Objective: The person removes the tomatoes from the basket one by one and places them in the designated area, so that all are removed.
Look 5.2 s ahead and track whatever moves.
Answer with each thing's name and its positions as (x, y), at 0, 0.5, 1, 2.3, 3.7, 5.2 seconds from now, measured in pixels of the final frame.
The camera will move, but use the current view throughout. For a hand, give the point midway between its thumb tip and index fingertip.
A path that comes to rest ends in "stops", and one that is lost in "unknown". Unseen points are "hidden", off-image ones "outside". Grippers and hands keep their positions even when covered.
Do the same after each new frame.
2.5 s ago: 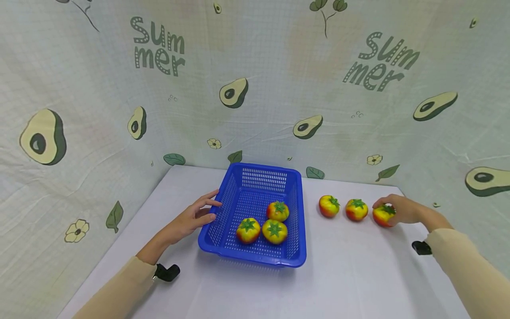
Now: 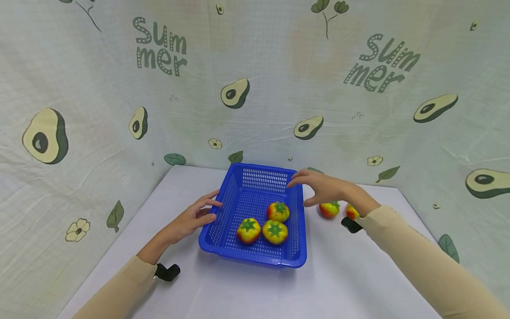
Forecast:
yellow-red tomato: (278, 212) (278, 212) (278, 212) (275, 212) (285, 192) (331, 207)
right hand: (298, 199) (284, 208) (277, 216) (274, 218) (283, 198) (329, 213)

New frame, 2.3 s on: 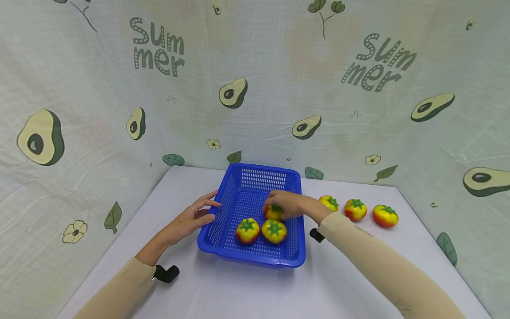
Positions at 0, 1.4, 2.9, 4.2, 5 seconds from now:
yellow-red tomato: (274, 212) (284, 191) (330, 206) (335, 226) (336, 231)
right hand: (273, 218) (282, 198) (327, 212) (333, 232) (334, 236)

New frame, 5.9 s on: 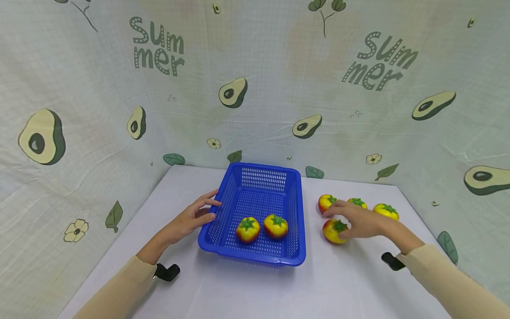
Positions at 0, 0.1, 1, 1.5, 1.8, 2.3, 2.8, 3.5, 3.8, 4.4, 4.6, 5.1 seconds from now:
yellow-red tomato: (276, 227) (276, 227) (276, 227) (276, 227) (276, 227) (276, 227) (274, 226) (274, 227) (274, 227) (274, 224) (275, 221) (282, 208)
right hand: (333, 231) (332, 228) (304, 212) (288, 216) (280, 220) (272, 227) (270, 231) (270, 234) (271, 234) (270, 232) (271, 228) (279, 217)

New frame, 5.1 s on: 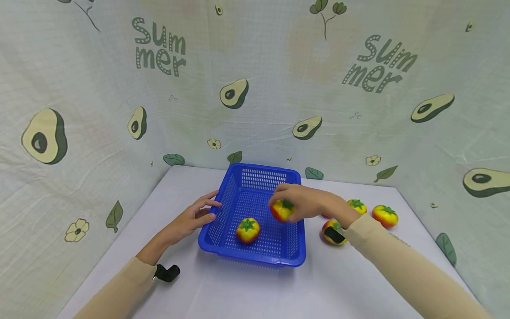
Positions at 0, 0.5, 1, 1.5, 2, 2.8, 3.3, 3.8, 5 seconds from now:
yellow-red tomato: (283, 209) (304, 201) (332, 205) (352, 213) (363, 221) (367, 231) (367, 234) stops
right hand: (279, 218) (302, 208) (329, 214) (349, 221) (359, 228) (364, 238) (365, 240) stops

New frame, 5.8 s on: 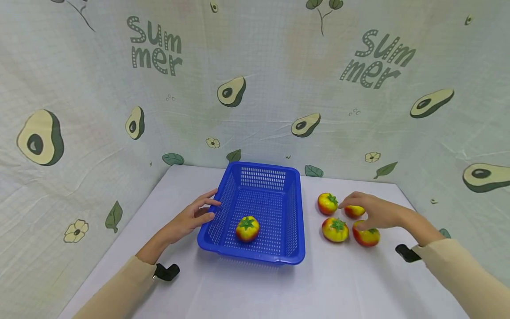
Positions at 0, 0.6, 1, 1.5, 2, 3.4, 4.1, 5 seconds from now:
yellow-red tomato: (247, 229) (247, 229) (247, 229) (247, 229) (247, 229) (246, 229) (248, 225) (294, 201)
right hand: (350, 222) (318, 205) (293, 205) (267, 217) (254, 228) (243, 233) (246, 232) (293, 208)

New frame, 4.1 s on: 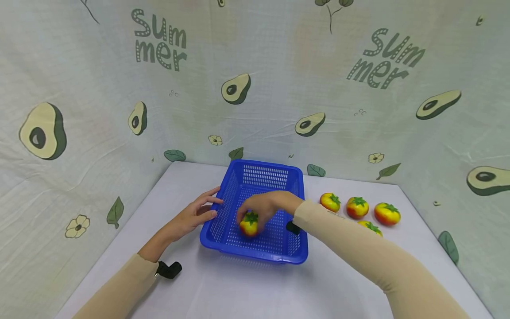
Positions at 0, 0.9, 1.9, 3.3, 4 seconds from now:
yellow-red tomato: (250, 224) (298, 201) (365, 211) (399, 233) hidden
right hand: (248, 231) (297, 208) (366, 217) (401, 236) unknown

